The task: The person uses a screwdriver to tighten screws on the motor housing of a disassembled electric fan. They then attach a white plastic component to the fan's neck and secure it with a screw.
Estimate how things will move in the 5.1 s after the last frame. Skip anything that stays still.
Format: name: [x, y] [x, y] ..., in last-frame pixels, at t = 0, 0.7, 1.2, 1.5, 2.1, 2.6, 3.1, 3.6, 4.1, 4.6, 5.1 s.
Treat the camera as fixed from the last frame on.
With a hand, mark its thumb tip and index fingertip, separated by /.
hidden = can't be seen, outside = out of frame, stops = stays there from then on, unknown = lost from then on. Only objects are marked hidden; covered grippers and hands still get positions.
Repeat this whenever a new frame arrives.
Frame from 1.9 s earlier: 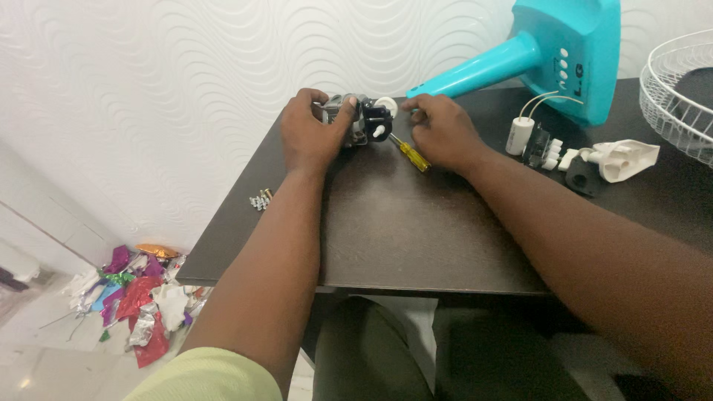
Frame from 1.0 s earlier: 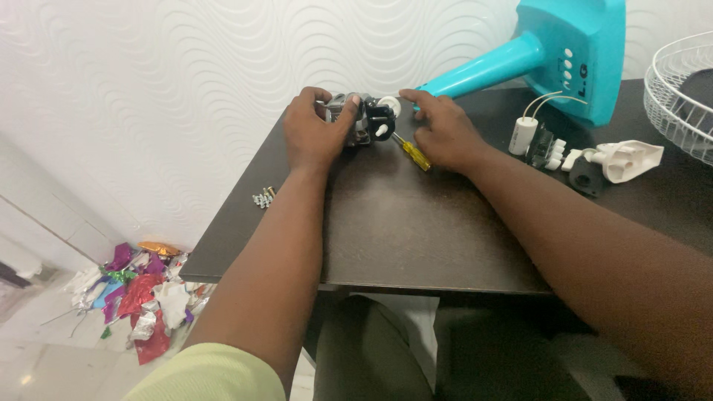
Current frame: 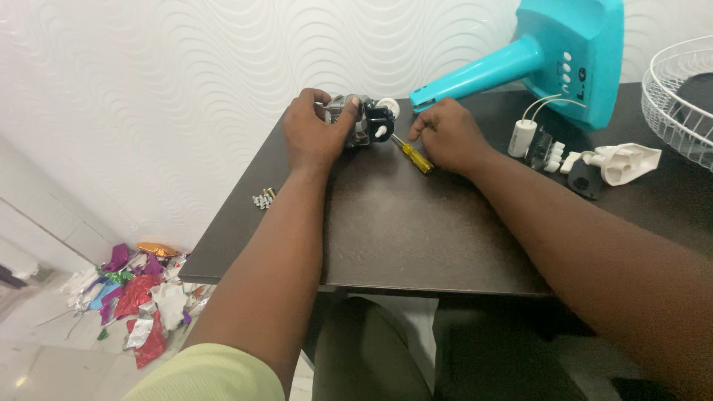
black plastic gearbox cover: [585, 180] [585, 180] hidden hidden hidden hidden hidden hidden hidden [556, 191] [542, 189]
left hand: [357, 102]/[327, 103] [358, 103]/[319, 101] [359, 102]/[322, 102] [339, 97]/[316, 93] [446, 162]/[444, 144] [463, 182]/[460, 168] [519, 205]/[510, 184] [541, 209]/[529, 189] [544, 208]/[534, 187] [547, 210]/[543, 183] [536, 201]/[538, 193]
right hand: [426, 132]/[413, 132] [431, 130]/[421, 120] [437, 136]/[421, 128] [443, 147]/[430, 138] [457, 164]/[449, 160] [486, 178]/[469, 173] [533, 205]/[516, 202] [591, 197]/[574, 190] [593, 190]/[586, 176] [582, 197]/[576, 178] [558, 209]/[553, 187]

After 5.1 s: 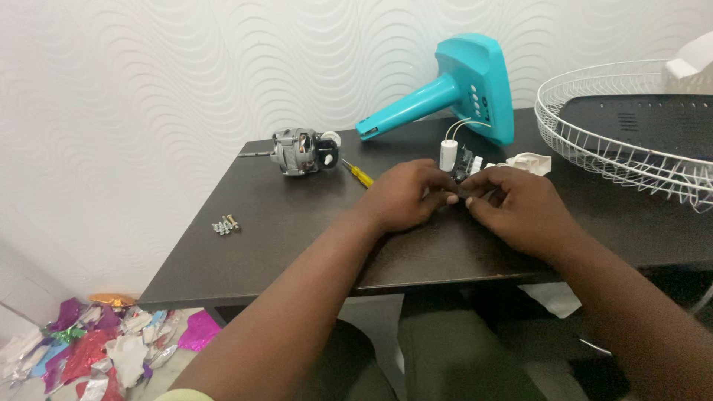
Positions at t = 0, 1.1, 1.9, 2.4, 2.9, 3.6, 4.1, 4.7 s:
black plastic gearbox cover: [461, 193] [359, 194] [333, 182] [343, 178] [337, 148] stops
left hand: [452, 200]/[454, 194] [320, 163]/[279, 125] [306, 171]/[270, 118] [310, 173]/[280, 130] [315, 177]/[285, 135] stops
right hand: [470, 205]/[465, 188] [366, 195]/[369, 185] [339, 180]/[343, 173] [338, 174]/[342, 165] [344, 154]/[350, 151] [341, 164]/[348, 145] [339, 164]/[349, 145] [341, 164]/[349, 135]

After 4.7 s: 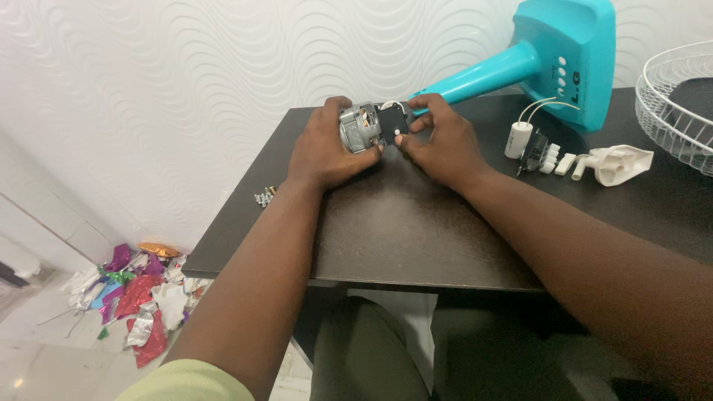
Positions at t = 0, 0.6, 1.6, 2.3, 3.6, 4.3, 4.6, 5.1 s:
black plastic gearbox cover: [393, 123] [395, 123] [394, 123] [377, 117] stops
left hand: [375, 151]/[345, 105] [377, 151]/[349, 104] [387, 149]/[380, 98] [375, 142]/[365, 97] [374, 140]/[365, 103] [369, 132]/[366, 100] [369, 132]/[367, 100] [365, 135]/[363, 105]
right hand: [400, 140]/[413, 106] [400, 141]/[408, 108] [401, 142]/[401, 101] [401, 147]/[407, 110] [396, 156]/[392, 118] [392, 157]/[388, 120] [394, 157]/[391, 120] [409, 157]/[414, 135]

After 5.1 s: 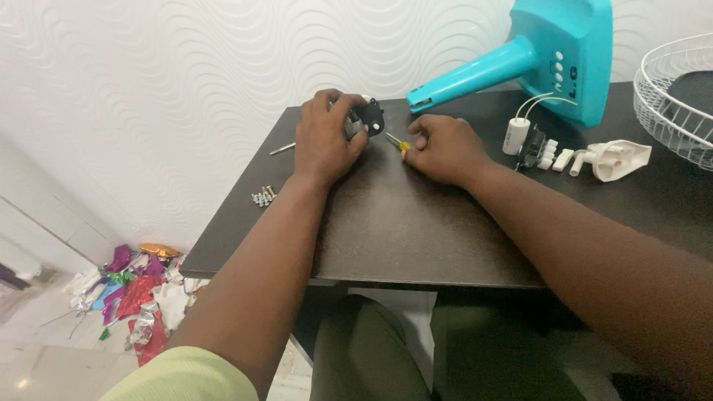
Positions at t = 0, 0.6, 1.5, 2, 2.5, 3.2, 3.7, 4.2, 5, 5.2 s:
yellow-handled screwdriver: [404, 147] [407, 146] [406, 147] [409, 135] [411, 125] [410, 123] [408, 126] [410, 126] [413, 121] [413, 120]
right hand: [409, 156]/[413, 134] [415, 154]/[414, 134] [413, 154]/[414, 134] [415, 139]/[417, 128] [411, 126]/[418, 119] [412, 129]/[419, 121] [409, 129]/[416, 121] [408, 127]/[412, 119] [407, 122]/[411, 111] [406, 126]/[408, 108]

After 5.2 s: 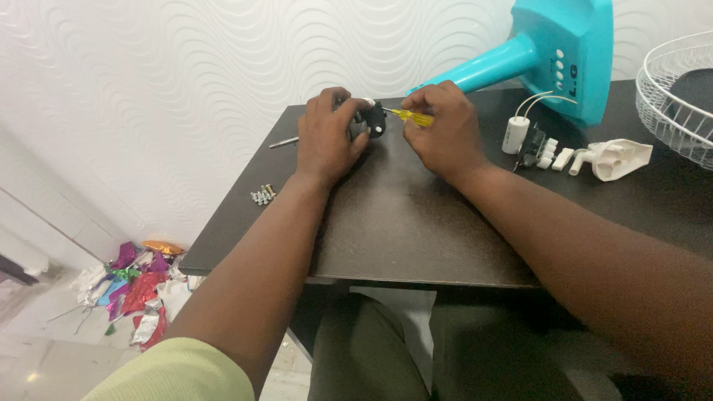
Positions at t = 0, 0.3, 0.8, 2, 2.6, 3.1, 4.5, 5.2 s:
silver metal fan motor: [355, 125] [355, 124] [350, 122] [333, 122] stops
yellow-handled screwdriver: [412, 117] [415, 113] [415, 123] [402, 166] stops
left hand: [365, 135]/[368, 106] [366, 136]/[366, 106] [361, 143]/[352, 94] [241, 173]/[245, 176] [244, 194]/[252, 190] [247, 196]/[253, 196] [251, 206]/[255, 200] [247, 189]/[250, 188]
right hand: [406, 122]/[408, 105] [412, 113]/[413, 97] [409, 125]/[418, 106] [397, 150]/[404, 135] stops

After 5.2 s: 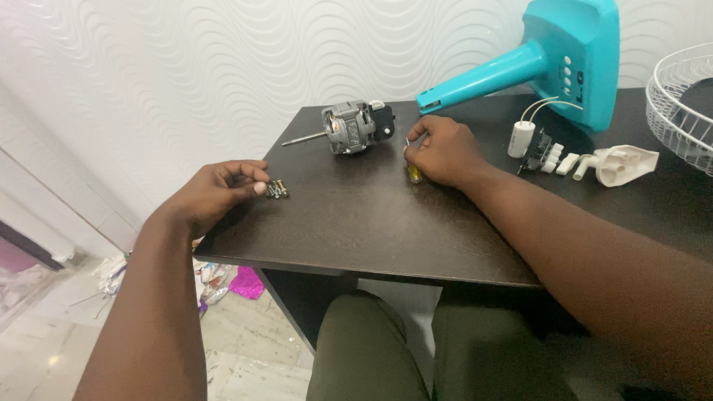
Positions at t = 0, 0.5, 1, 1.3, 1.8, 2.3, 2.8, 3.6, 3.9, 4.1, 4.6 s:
silver metal fan motor: [350, 127] [350, 127] [350, 127] [350, 127] [350, 127] [361, 125] stops
small metal screw: [266, 185] [316, 136] [400, 126] [400, 127] [402, 128] [407, 128] [413, 130] [406, 132] stops
left hand: [267, 187]/[269, 186] [316, 139]/[313, 136] [397, 131]/[398, 119] [396, 132]/[396, 118] [394, 135]/[397, 114] [377, 152]/[350, 84] [375, 159]/[347, 106] [371, 160]/[346, 102] [374, 153]/[342, 104] [377, 152]/[350, 105] [378, 132]/[352, 107]
right hand: [409, 154]/[415, 143] [411, 147]/[416, 137] [402, 134]/[402, 129] [401, 133]/[404, 129] [405, 133]/[409, 130] [411, 130]/[418, 135] [415, 132]/[420, 137] [411, 134]/[419, 142] [406, 134]/[412, 139] stops

